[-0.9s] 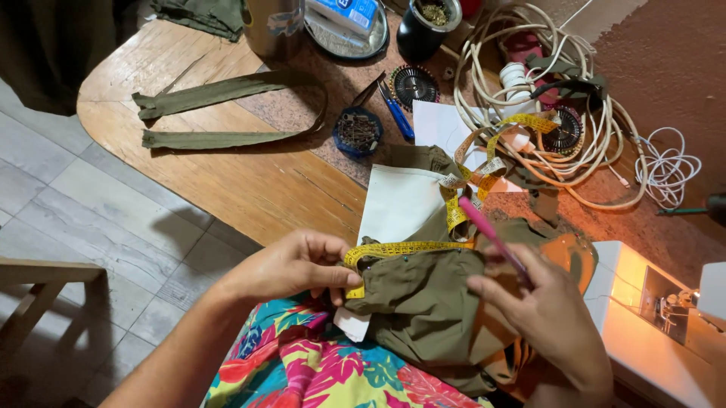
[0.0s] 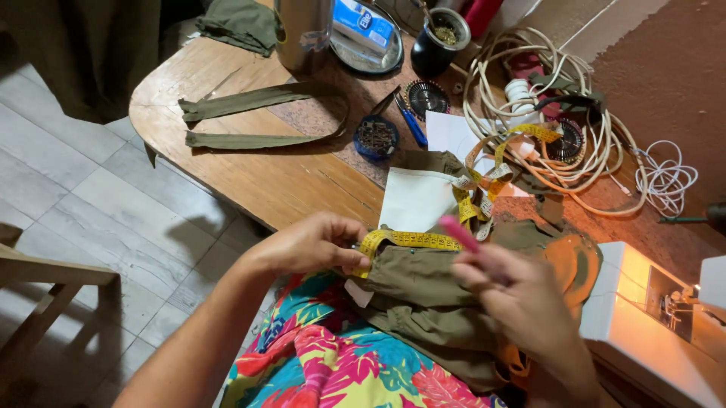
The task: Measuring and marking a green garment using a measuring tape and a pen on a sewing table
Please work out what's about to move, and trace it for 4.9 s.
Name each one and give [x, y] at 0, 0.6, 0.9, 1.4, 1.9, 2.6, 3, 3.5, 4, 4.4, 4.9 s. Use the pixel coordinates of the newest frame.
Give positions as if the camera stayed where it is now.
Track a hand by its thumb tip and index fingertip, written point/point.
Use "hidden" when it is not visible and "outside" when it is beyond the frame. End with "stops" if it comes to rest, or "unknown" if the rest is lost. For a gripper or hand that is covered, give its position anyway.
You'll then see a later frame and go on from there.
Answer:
pink pen: [472, 246] [391, 209] [421, 199] [414, 223] [401, 227] [390, 229] [390, 230] [397, 233] [393, 233] [393, 236] [511, 229]
yellow measuring tape: [467, 209] [465, 203] [463, 192] [462, 200] [460, 201] [457, 203] [457, 203] [458, 201] [458, 203] stops
olive green garment: [448, 292] [466, 302] [453, 293] [458, 308] [486, 274] [486, 272] [486, 272] [493, 267] [494, 268] [494, 268] [452, 287]
left hand: [369, 265]/[363, 263] [375, 271]/[377, 259] [370, 278]/[373, 261] [376, 267]/[380, 261] [382, 269]/[379, 272] [390, 280]/[377, 277] [393, 277]/[376, 278] [392, 274]/[372, 277] [394, 279]/[369, 276] [397, 287]/[376, 286] [396, 279]/[369, 272]
right hand: [460, 271]/[454, 266] [382, 243]/[382, 243] [406, 235]/[403, 240] [399, 247]/[401, 255] [398, 247]/[401, 256] [396, 248]/[403, 257] [396, 249]/[402, 257] [406, 261]/[409, 255] [398, 265]/[408, 252] [397, 267]/[409, 255] [483, 249]/[460, 269]

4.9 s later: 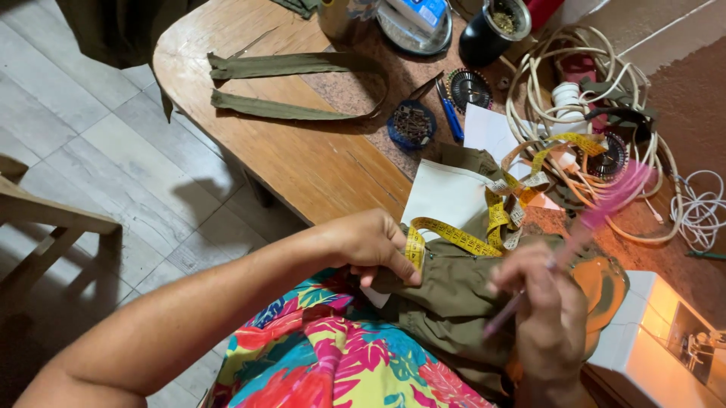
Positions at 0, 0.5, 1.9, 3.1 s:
pink pen: [566, 250] [524, 346] [516, 348] [517, 343]
olive green garment: [482, 299] [503, 289] stops
right hand: [531, 268]/[498, 284] [446, 311]/[449, 303] stops

